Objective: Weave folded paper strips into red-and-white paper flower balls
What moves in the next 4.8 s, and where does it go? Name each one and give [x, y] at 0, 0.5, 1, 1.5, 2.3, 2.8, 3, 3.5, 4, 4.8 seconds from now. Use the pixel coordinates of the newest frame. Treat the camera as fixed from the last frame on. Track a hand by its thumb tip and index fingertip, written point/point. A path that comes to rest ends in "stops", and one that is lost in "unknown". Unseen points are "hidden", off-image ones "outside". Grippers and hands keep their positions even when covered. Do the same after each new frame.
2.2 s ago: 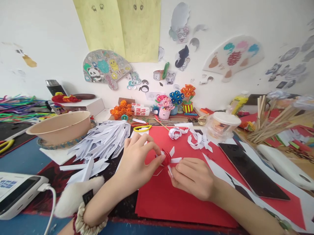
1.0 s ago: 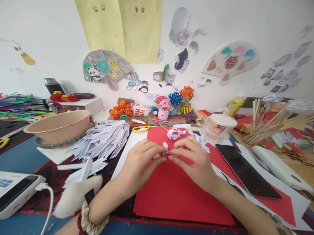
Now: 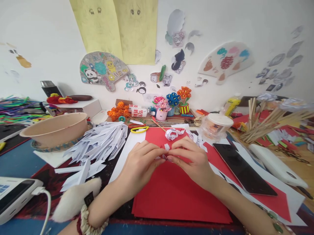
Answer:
red-and-white woven paper flower ball: [165, 154] [165, 154] [165, 155] [166, 155] [167, 153] [163, 157] [160, 159] [160, 159] [160, 157] [162, 161]
left hand: [162, 159]/[170, 154] [163, 158]/[170, 154] [163, 159]/[171, 155] [166, 161]/[169, 155] [164, 159]/[169, 158] [160, 168]/[166, 170] [158, 173]/[164, 176] [158, 170]/[160, 174] [157, 169]/[159, 174] [160, 167]/[161, 176]
right hand: [170, 155]/[165, 156] [169, 156]/[166, 156] [169, 156]/[166, 156] [174, 155]/[170, 158] [174, 155]/[171, 158] [172, 165]/[167, 171] [170, 170]/[166, 176] [169, 169]/[164, 174] [168, 167]/[165, 171] [172, 165]/[168, 177]

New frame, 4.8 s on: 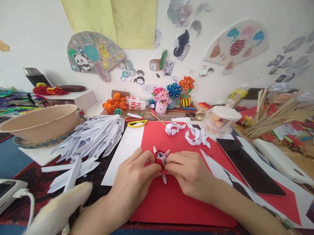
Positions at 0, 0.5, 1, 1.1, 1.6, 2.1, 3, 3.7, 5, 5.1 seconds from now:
red-and-white woven paper flower ball: [160, 159] [161, 159] [157, 155] [156, 155] [156, 159] [158, 159] [159, 157] [157, 151] [161, 154] [160, 157]
left hand: [159, 166]/[160, 175] [163, 168]/[166, 173] [158, 160]/[160, 169] [159, 161]/[161, 166] [159, 158]/[161, 164] [155, 154]/[157, 163] [155, 150]/[155, 158] [159, 169]/[155, 171] [147, 156]/[150, 158] [145, 155]/[151, 159]
right hand: [172, 163]/[167, 176] [166, 163]/[166, 174] [161, 173]/[170, 175] [164, 168]/[171, 176] [168, 169]/[172, 180] [171, 168]/[174, 182] [172, 167]/[170, 176] [168, 157]/[165, 157] [172, 154]/[167, 143] [169, 159]/[165, 141]

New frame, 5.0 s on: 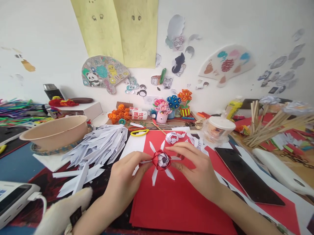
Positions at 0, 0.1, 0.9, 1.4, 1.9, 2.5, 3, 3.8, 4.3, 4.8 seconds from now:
red-and-white woven paper flower ball: [161, 160] [161, 163] [160, 168] [159, 167] [159, 161] [160, 162] [161, 163] [160, 154] [158, 160] [155, 158]
left hand: [149, 162]/[152, 164] [147, 161]/[153, 164] [145, 161]/[153, 166] [149, 156]/[155, 155] [158, 161]/[156, 163] [159, 162]/[160, 168] [161, 163]/[166, 160] [155, 161]/[156, 157] [157, 160]/[158, 161] [155, 157]/[156, 160]
right hand: [172, 160]/[167, 151] [169, 165]/[165, 148] [169, 176]/[163, 159] [169, 165]/[173, 166] [173, 166]/[176, 175] [172, 164]/[179, 176] [174, 166]/[172, 175] [171, 158]/[171, 161] [169, 159]/[164, 158] [163, 170]/[166, 156]

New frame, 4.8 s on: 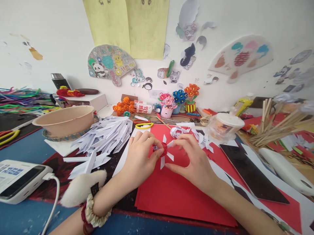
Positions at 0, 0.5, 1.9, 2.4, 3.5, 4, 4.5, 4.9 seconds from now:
red-and-white woven paper flower ball: [160, 149] [157, 153] [163, 151] [174, 139] [167, 142] [167, 141] stops
left hand: [159, 148]/[160, 152] [157, 149]/[160, 152] [163, 157]/[160, 145] [167, 157]/[157, 161] [159, 158]/[164, 162] [163, 159]/[164, 163] [159, 156]/[163, 158] [157, 156]/[163, 155]
right hand: [167, 161]/[171, 148] [173, 164]/[170, 168] [177, 160]/[171, 162] [185, 151]/[183, 160] [179, 149]/[180, 154] [176, 151]/[179, 153] [176, 149]/[172, 154] [177, 147]/[173, 154]

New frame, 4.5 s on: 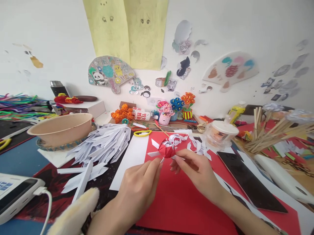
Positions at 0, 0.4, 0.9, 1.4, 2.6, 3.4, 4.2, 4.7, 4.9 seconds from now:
red-and-white woven paper flower ball: [167, 148] [168, 149] [169, 151] [170, 151] [169, 149] [173, 154] [170, 158] stops
left hand: [160, 166]/[163, 168] [158, 166]/[163, 165] [160, 167]/[165, 168] [159, 165]/[166, 165] [158, 165]/[165, 160] [158, 169]/[167, 162] [162, 164]/[164, 158] [162, 165]/[163, 172] [162, 166]/[162, 173]
right hand: [176, 158]/[172, 163] [177, 157]/[173, 163] [176, 160]/[176, 168] [177, 159]/[176, 168] [186, 159]/[184, 161] [181, 157]/[179, 152] [181, 160]/[179, 162] [180, 161]/[178, 165] [181, 160]/[179, 165]

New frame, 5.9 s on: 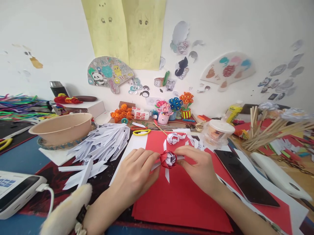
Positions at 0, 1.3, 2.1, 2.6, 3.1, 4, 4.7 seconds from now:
red-and-white woven paper flower ball: [168, 159] [169, 157] [163, 150] [166, 154] [161, 163] [159, 164] [158, 165]
left hand: [158, 164]/[161, 159] [159, 164]/[159, 152] [151, 160]/[153, 163] [159, 163]/[153, 145] [162, 164]/[163, 155] [157, 164]/[160, 157] [161, 165]/[160, 156]
right hand: [176, 155]/[173, 157] [180, 153]/[172, 147] [171, 157]/[170, 156] [181, 153]/[172, 152] [177, 159]/[169, 159] [176, 161]/[168, 161] [174, 163]/[168, 166]

